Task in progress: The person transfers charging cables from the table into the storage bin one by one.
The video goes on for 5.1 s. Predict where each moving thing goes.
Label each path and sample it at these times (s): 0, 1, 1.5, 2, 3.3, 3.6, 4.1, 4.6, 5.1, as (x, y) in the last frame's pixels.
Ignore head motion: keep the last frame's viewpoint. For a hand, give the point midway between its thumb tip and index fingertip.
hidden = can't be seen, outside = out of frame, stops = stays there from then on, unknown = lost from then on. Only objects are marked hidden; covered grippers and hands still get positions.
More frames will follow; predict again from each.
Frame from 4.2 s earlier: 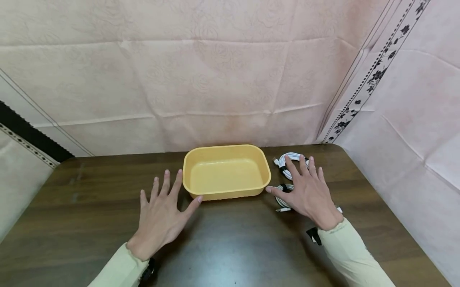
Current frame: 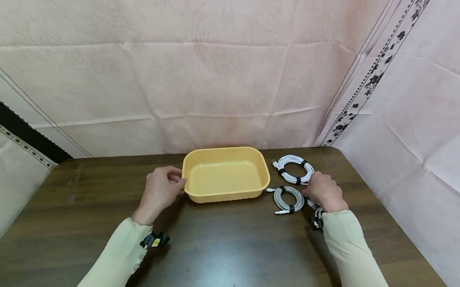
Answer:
right hand: (307, 194) (307, 194) (307, 194) (307, 193) (308, 189) (307, 187) (307, 185) (306, 183) (306, 181)

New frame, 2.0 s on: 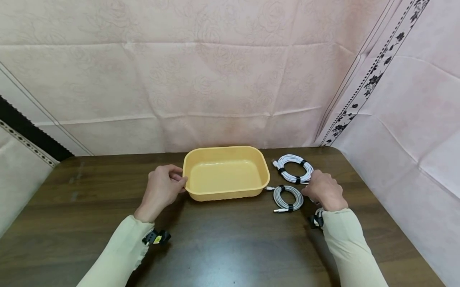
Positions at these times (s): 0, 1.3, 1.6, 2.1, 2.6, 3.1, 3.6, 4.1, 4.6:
right hand: (307, 192) (308, 188) (307, 186) (306, 185) (305, 182) (305, 180) (303, 179) (301, 178) (297, 176)

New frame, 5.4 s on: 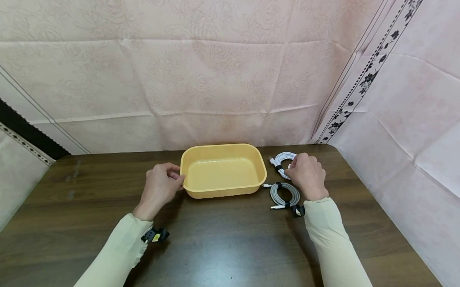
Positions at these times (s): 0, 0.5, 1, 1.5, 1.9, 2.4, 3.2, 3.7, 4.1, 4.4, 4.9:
right hand: (290, 172) (288, 171) (287, 169) (284, 169) (283, 169) (279, 170) (276, 169) (275, 169) (274, 170) (272, 169) (272, 166)

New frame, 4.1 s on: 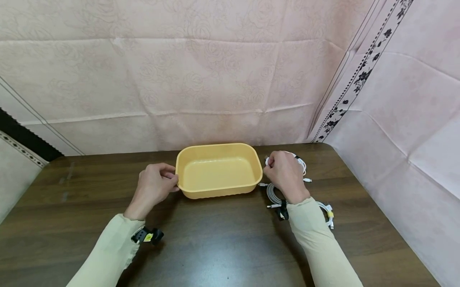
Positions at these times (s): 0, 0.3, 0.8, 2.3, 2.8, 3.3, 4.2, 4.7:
small coiled white charging cable: hidden hidden hidden (259, 159) (257, 160) (254, 160) (251, 161) (249, 162)
right hand: (270, 169) (268, 168) (268, 165) (261, 164) (258, 165) (255, 166) (252, 166) (250, 166)

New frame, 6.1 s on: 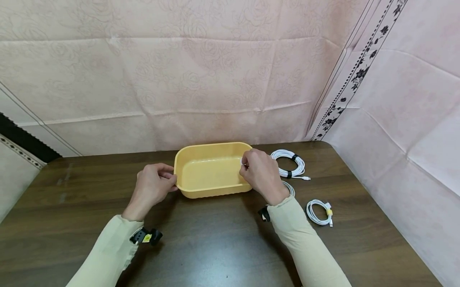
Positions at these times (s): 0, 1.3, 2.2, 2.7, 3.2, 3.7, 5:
right hand: (243, 166) (239, 169) (236, 173) (235, 173) (235, 174) (235, 176) (232, 178)

